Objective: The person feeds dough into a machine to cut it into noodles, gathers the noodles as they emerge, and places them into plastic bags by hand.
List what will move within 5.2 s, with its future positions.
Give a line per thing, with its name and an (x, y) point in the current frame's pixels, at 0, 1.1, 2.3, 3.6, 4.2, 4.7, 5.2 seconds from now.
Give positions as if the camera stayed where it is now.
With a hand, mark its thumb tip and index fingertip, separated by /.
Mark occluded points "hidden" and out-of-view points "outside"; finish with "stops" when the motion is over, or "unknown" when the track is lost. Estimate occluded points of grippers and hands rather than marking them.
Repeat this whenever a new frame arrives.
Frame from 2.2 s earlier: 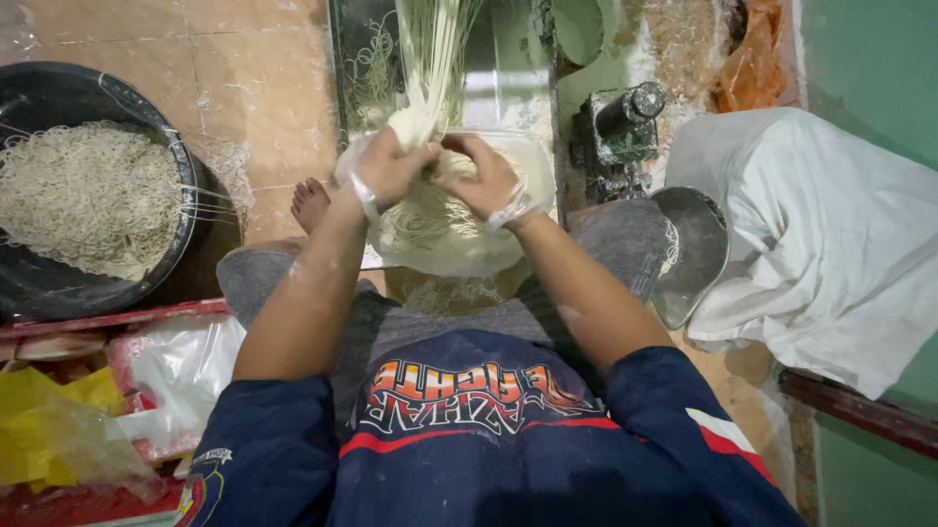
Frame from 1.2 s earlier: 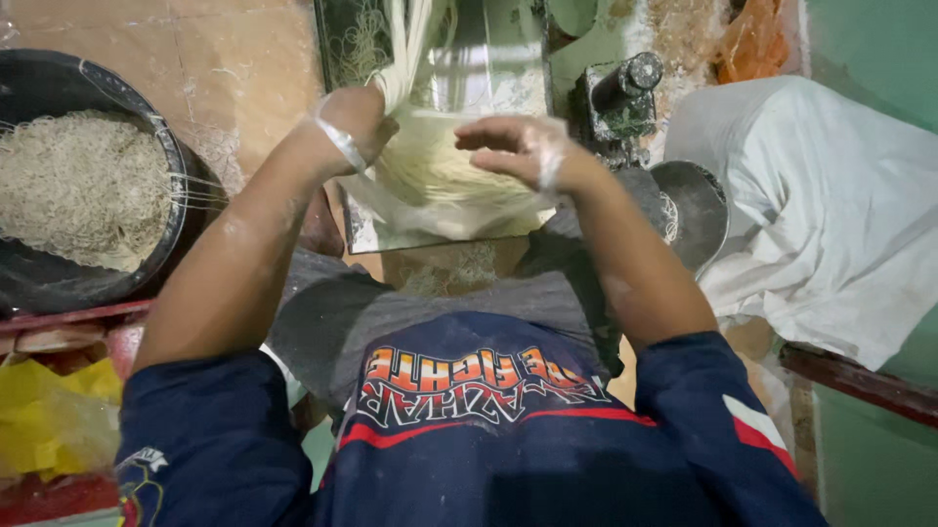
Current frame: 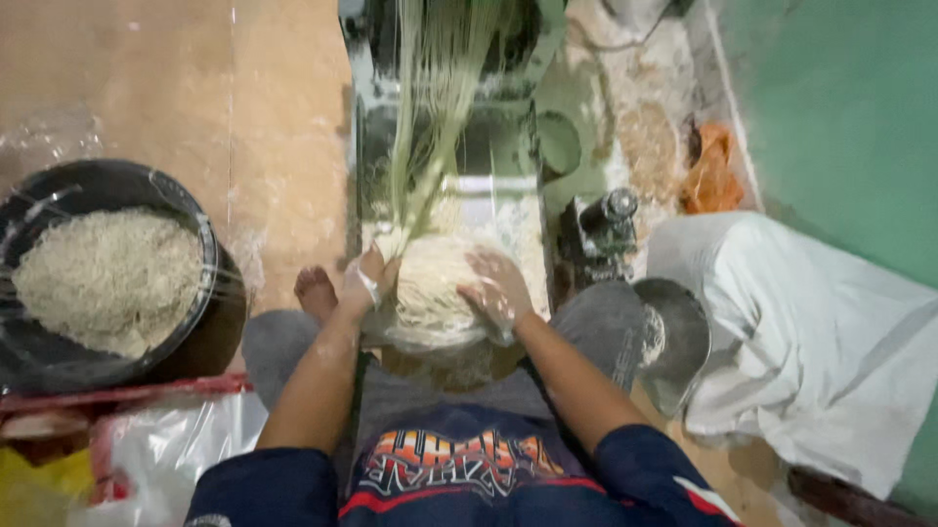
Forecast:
clear plastic bag of noodles: (440, 293) (435, 299) (450, 310) (456, 285) (469, 283) (451, 307) (434, 289)
bundle of fresh noodle strands: (403, 220) (403, 218) (412, 182) (412, 181) (423, 195) (424, 212) (386, 216)
left hand: (399, 270)/(379, 268) (395, 272)/(385, 268) (428, 214)/(424, 229) (419, 226)/(413, 228) (431, 233)/(410, 241) (413, 257)/(401, 260) (399, 269)/(386, 265)
right hand: (459, 294)/(465, 278) (459, 300)/(469, 284) (479, 285)/(445, 239) (515, 281)/(512, 267) (501, 247)/(479, 239) (451, 260)/(448, 248) (448, 292)/(453, 267)

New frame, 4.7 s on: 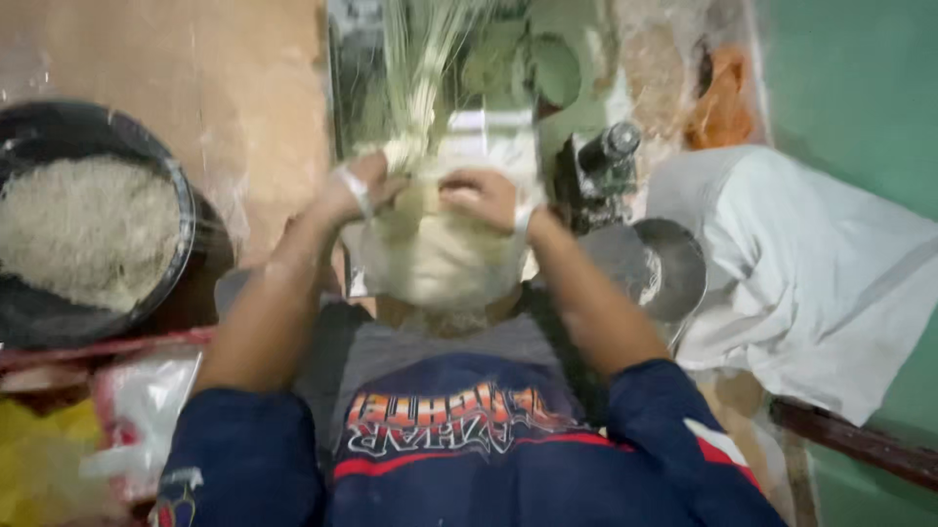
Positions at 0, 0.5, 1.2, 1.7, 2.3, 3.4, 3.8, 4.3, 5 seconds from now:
clear plastic bag of noodles: (444, 246) (426, 225) (433, 238) (436, 237) (435, 237) (449, 247) (453, 233) (464, 227) (451, 230)
bundle of fresh noodle strands: (410, 139) (370, 144) (377, 140) (373, 142) (378, 138) (444, 128) (369, 118) (423, 119) (402, 144)
left hand: (400, 191)/(387, 195) (387, 204)/(373, 199) (391, 197)/(377, 203) (392, 198)/(380, 201) (394, 199)/(377, 202) (421, 136)/(449, 168) (390, 127)/(389, 139) (420, 181)/(400, 178) (403, 199)/(387, 187)
right hand: (441, 195)/(438, 181) (441, 228)/(445, 201) (444, 230)/(451, 193) (449, 228)/(454, 192) (448, 231)/(452, 196) (419, 161)/(423, 173) (515, 211)/(515, 208) (495, 210)/(472, 172) (459, 231)/(469, 201)

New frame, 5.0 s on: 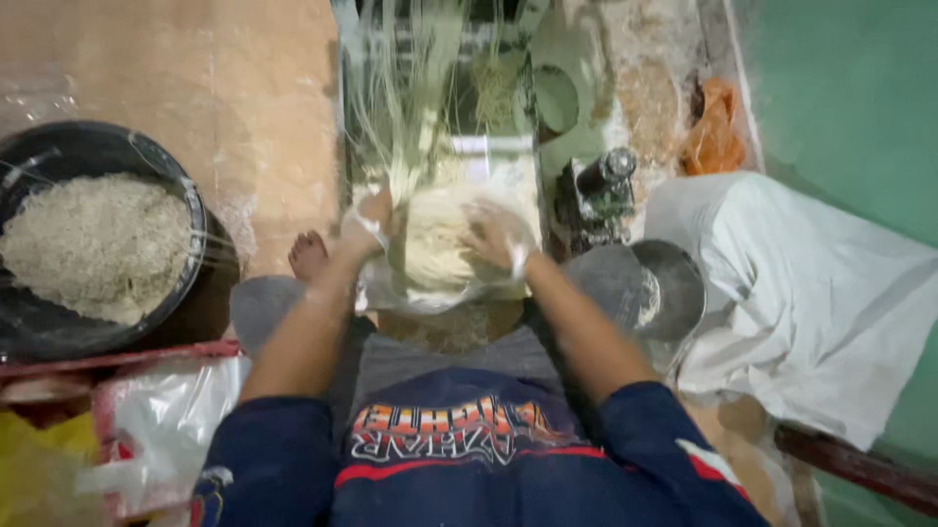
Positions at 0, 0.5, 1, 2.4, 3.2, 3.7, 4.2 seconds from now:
bundle of fresh noodle strands: (403, 168) (400, 173) (400, 168) (485, 173) (396, 172) (406, 161) (398, 168)
left hand: (402, 219)/(388, 209) (391, 221)/(381, 215) (392, 224)/(380, 214) (397, 225)/(392, 195) (411, 212)/(398, 214) (421, 209)/(389, 205) (396, 216)/(384, 212)
right hand: (455, 249)/(465, 222) (456, 251)/(467, 225) (459, 254)/(471, 229) (495, 153)/(492, 167) (513, 236)/(510, 231) (506, 242)/(484, 223) (452, 239)/(460, 218)

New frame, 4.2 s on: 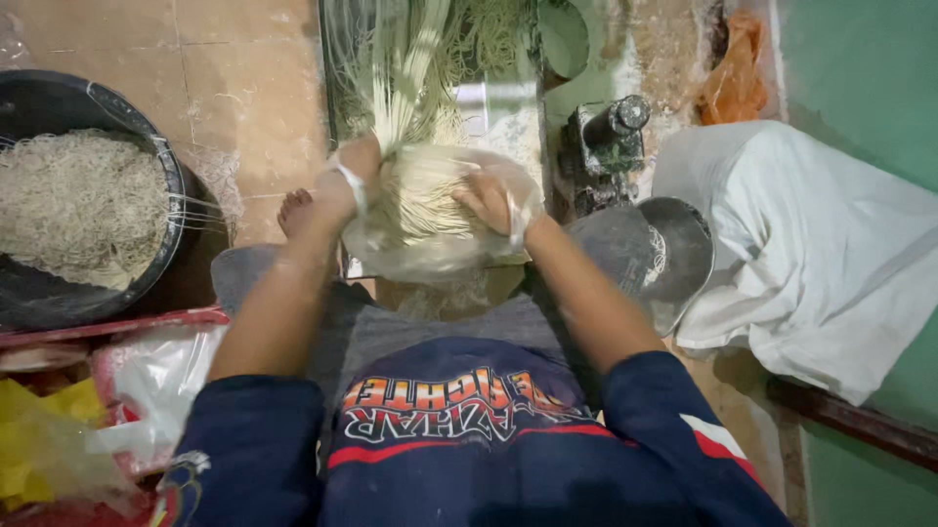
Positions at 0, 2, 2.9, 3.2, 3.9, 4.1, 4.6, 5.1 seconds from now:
clear plastic bag of noodles: (437, 212) (508, 207) (502, 187) (480, 179) (456, 200) (462, 199) (451, 196) (438, 199)
bundle of fresh noodle strands: (391, 120) (425, 69) (425, 69) (425, 69) (425, 69) (425, 69) (425, 69) (427, 114)
left hand: (391, 177)/(378, 172) (573, 72)/(564, 79) (522, 49)/(518, 9) (466, 110)/(469, 96) (365, 185)/(368, 189) (392, 193)/(415, 174) (443, 57)/(415, 7) (434, 107)/(393, 92)
right hand: (453, 204)/(462, 179) (467, 207)/(467, 222) (479, 175)/(481, 148) (477, 177)/(476, 151) (556, 185)/(470, 165) (628, 170)/(501, 110) (469, 101)/(488, 76) (440, 111)/(458, 89)

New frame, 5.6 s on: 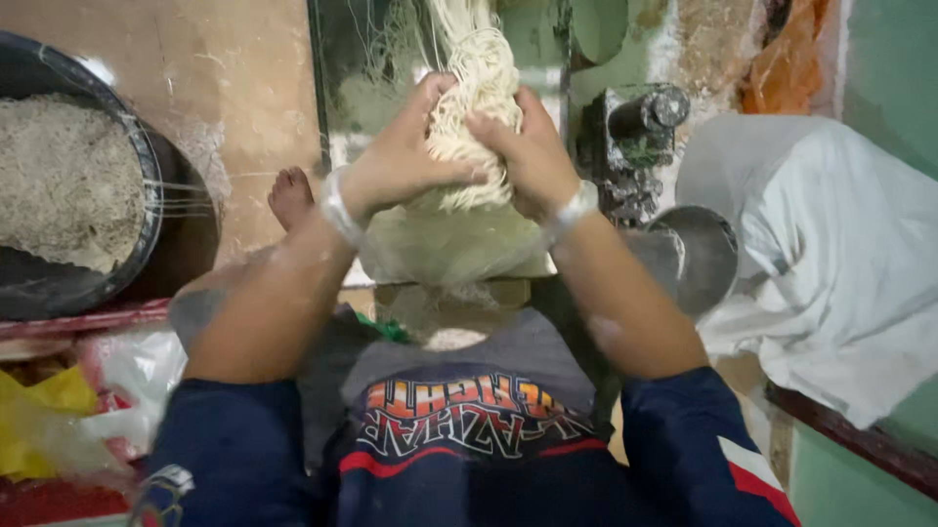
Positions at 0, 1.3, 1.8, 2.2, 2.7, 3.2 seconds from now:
clear plastic bag of noodles: (454, 237) (431, 234) (455, 268) (468, 248) (454, 297) (419, 290)
bundle of fresh noodle strands: (475, 117) (444, 195) (457, 126) (376, 134) (410, 135) (507, 211)
left hand: (479, 183)/(456, 108) (395, 280)/(405, 238) (460, 145)/(474, 168) (398, 178)/(394, 186) (419, 200)/(391, 194) (463, 326)/(461, 303)
right hand: (480, 122)/(495, 102) (470, 192)/(497, 175) (445, 202)/(449, 160) (537, 257)/(531, 227) (574, 370)/(510, 267) (594, 171)/(505, 137)

